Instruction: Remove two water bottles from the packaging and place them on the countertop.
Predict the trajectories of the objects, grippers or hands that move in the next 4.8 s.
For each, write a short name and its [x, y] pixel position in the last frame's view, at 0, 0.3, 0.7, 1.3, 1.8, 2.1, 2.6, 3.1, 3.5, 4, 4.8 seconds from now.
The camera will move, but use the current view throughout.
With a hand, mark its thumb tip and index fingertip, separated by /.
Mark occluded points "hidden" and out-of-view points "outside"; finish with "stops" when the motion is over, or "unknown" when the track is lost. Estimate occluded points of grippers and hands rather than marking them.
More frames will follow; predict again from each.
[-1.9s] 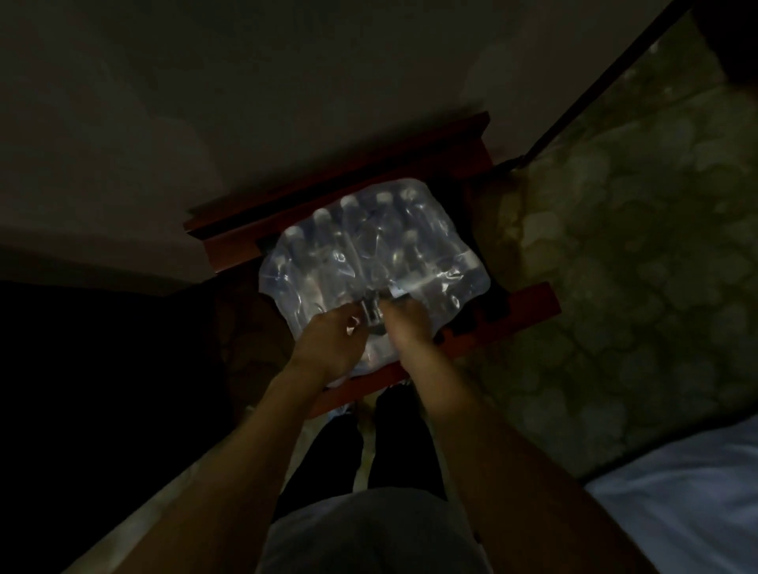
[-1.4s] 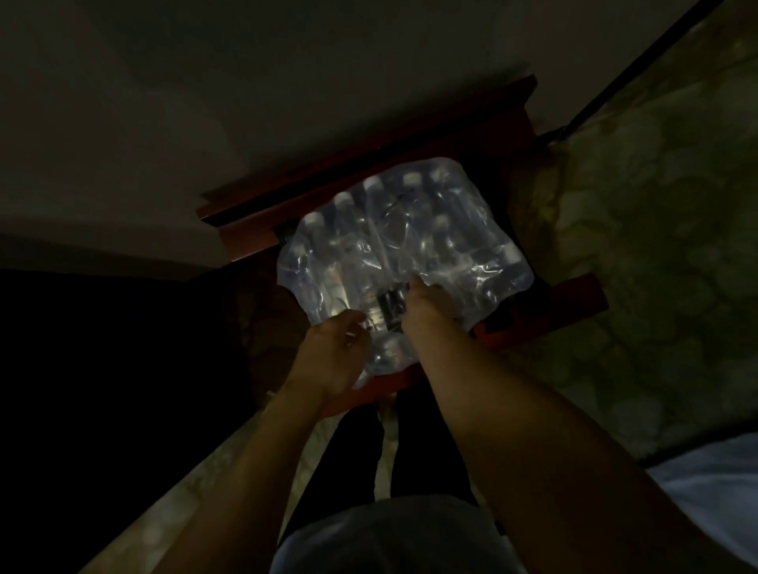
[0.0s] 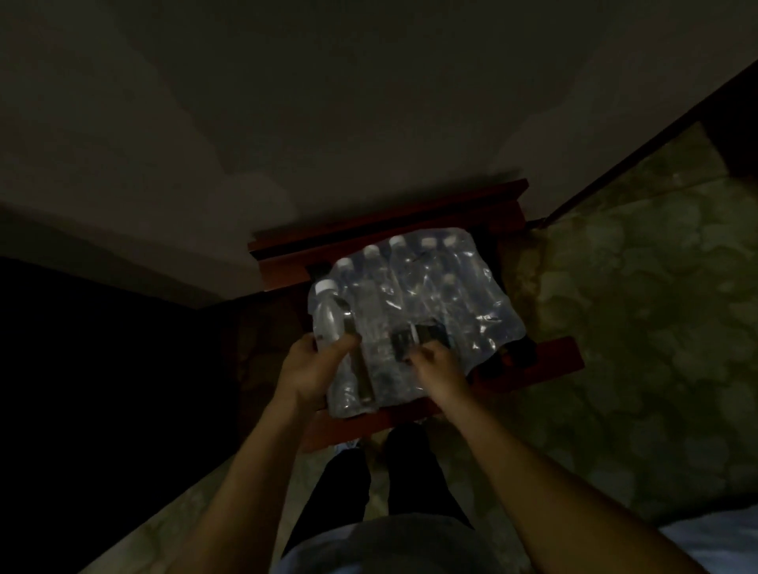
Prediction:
clear water bottle with white cap: [340, 347] [318, 359] [334, 351] [339, 341] [301, 313] [142, 309] hidden hidden hidden hidden hidden
clear water bottle with white cap: hidden hidden hidden [414, 342] [380, 294] [250, 233] hidden hidden hidden hidden hidden
left hand: [357, 338]/[349, 341] [329, 350]/[325, 352] [345, 345]/[339, 341] [351, 323]/[331, 323] [321, 307]/[329, 310] [101, 319]/[190, 273] unknown
right hand: [407, 342]/[407, 355] [375, 323]/[377, 327] [376, 314]/[386, 323] [417, 318]/[422, 341] [403, 308]/[393, 335] [320, 387]/[295, 292] unknown

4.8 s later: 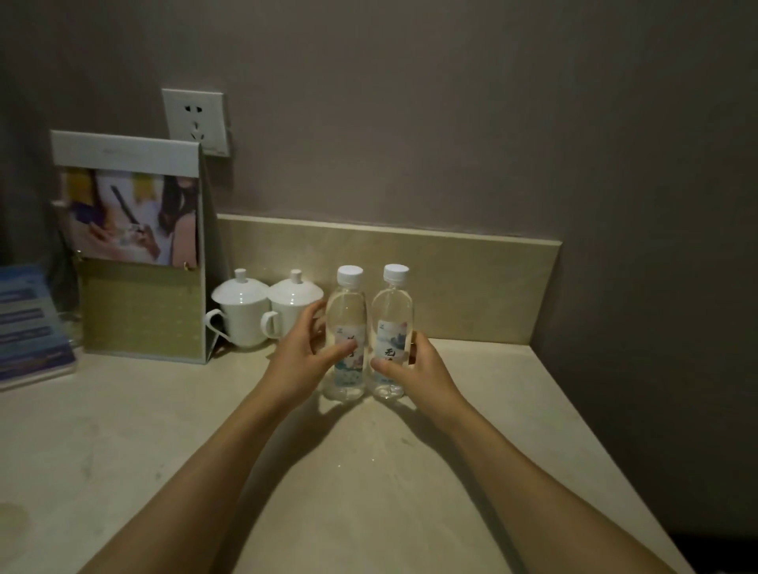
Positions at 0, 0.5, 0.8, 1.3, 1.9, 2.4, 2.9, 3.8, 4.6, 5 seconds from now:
clear water bottle with white cap: [346, 335] [346, 332] [347, 322] [347, 311] [342, 301] [342, 297] stops
clear water bottle with white cap: [392, 333] [392, 332] [389, 323] [385, 310] [380, 300] stops
left hand: [354, 345]/[338, 302] [362, 381]/[340, 355] [361, 366]/[347, 347] [355, 349]/[334, 341] [349, 336]/[331, 333] [348, 332]/[333, 329] [349, 332]/[331, 329] [347, 332]/[330, 332] [382, 312]/[385, 330] [585, 309]/[591, 336]
right hand: [372, 362]/[388, 339] [370, 375]/[394, 358] [370, 366]/[395, 349] [367, 347]/[391, 335] [365, 336]/[388, 325] [363, 332]/[386, 322] [364, 332]/[385, 321] [362, 331]/[383, 322] [395, 322]/[420, 315] [614, 320]/[616, 315]

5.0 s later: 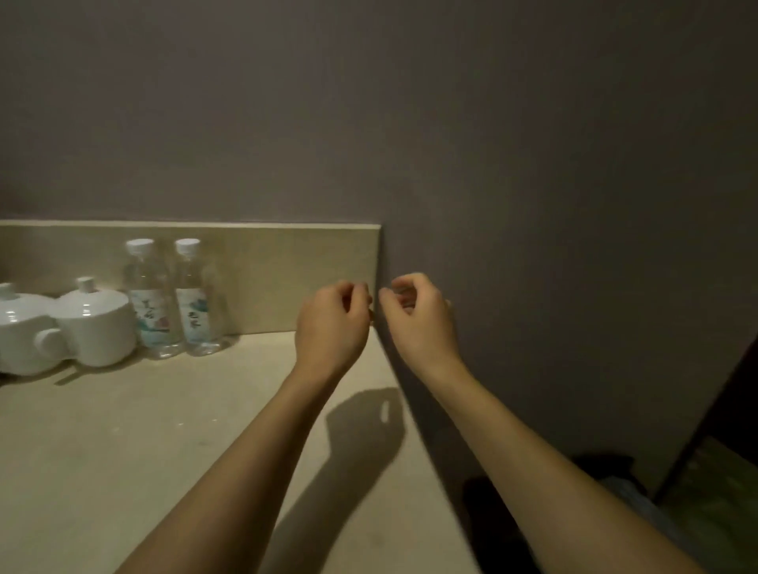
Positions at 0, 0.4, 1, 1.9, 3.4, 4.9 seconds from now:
clear water bottle with white cap: hidden hidden hidden hidden [660, 524] [590, 538]
left hand: [360, 282]/[372, 307] [591, 299]/[592, 321] [656, 402]/[667, 416] [637, 557]/[638, 569] [648, 506]/[661, 524] [606, 536]/[601, 547]
right hand: [383, 289]/[388, 285] [615, 329]/[622, 330] [675, 416]/[676, 416] [635, 560]/[628, 555] [647, 515]/[656, 522] [587, 564]/[587, 566]

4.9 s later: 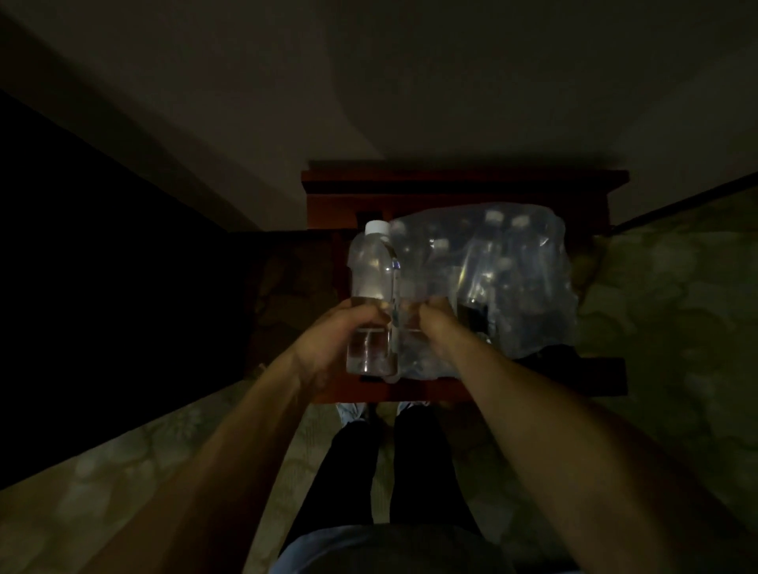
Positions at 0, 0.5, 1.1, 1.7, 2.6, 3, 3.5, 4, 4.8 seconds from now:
clear water bottle with white cap: [374, 302] [419, 279] [406, 151] hidden hidden hidden hidden hidden hidden
clear water bottle with white cap: hidden [475, 315] [571, 142] hidden hidden hidden hidden hidden hidden
left hand: [389, 311]/[394, 311] [437, 287]/[451, 300] [471, 162]/[456, 194] unknown
right hand: [395, 305]/[399, 305] [430, 282]/[458, 299] [645, 60]/[627, 120] unknown

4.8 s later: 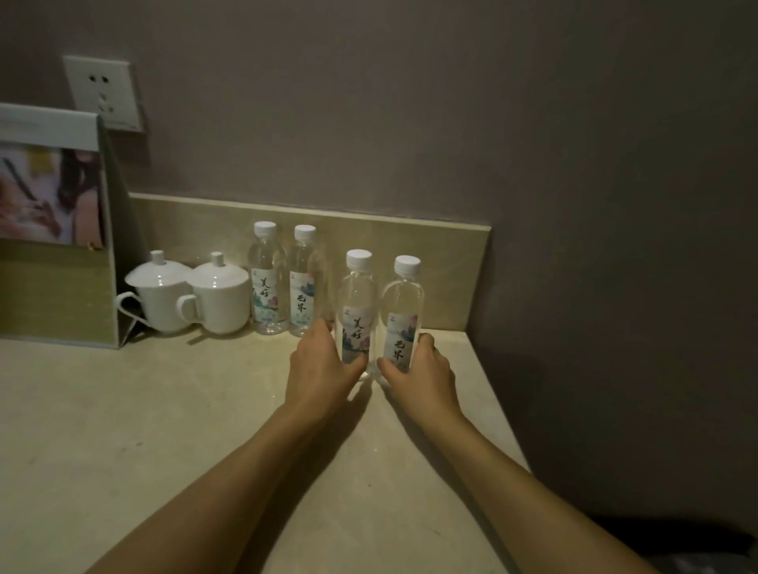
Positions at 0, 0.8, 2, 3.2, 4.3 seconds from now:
clear water bottle with white cap: [356, 316] [346, 290] [343, 280] [339, 279] [507, 329]
clear water bottle with white cap: [402, 322] [386, 297] [380, 287] [382, 287] hidden
left hand: [367, 353]/[342, 328] [353, 326]/[332, 313] [338, 310]/[326, 307] [348, 312]/[330, 304] outside/[757, 430]
right hand: [377, 358]/[406, 342] [367, 329]/[393, 316] [364, 315]/[389, 309] [361, 315]/[388, 309] outside

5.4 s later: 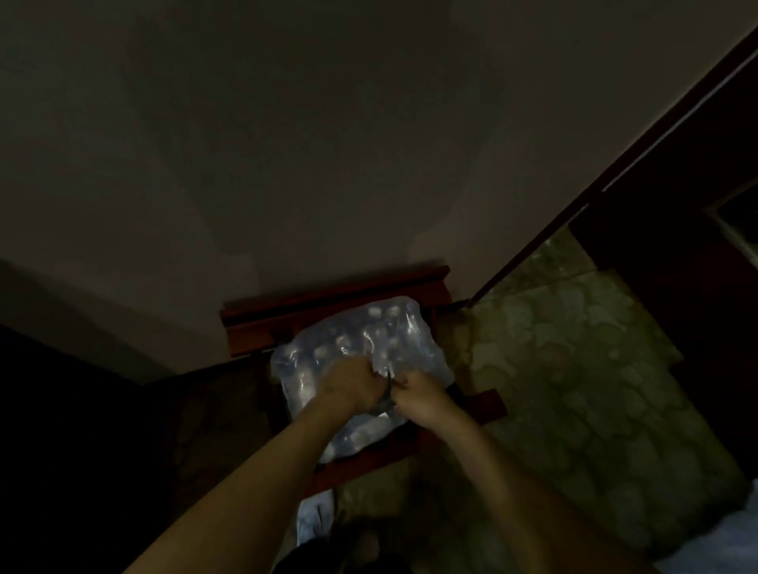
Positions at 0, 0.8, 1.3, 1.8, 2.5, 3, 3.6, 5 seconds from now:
clear water bottle with white cap: hidden hidden hidden [387, 388] [410, 353] [414, 365] [419, 365] [247, 201]
clear water bottle with white cap: hidden hidden hidden hidden hidden hidden [361, 394] [211, 264]
left hand: [378, 375]/[370, 394] [353, 395]/[353, 400] [353, 394]/[352, 397] [358, 402]/[357, 399] [353, 411]/[338, 410] [355, 408]/[340, 413] [371, 372]/[363, 398] [242, 310]/[255, 287]
right hand: [396, 394]/[395, 405] [361, 398]/[363, 402] [346, 393]/[356, 398] [371, 376]/[383, 381] [399, 352]/[428, 346] [412, 361]/[429, 357] [408, 362]/[438, 367] [295, 264]/[287, 230]

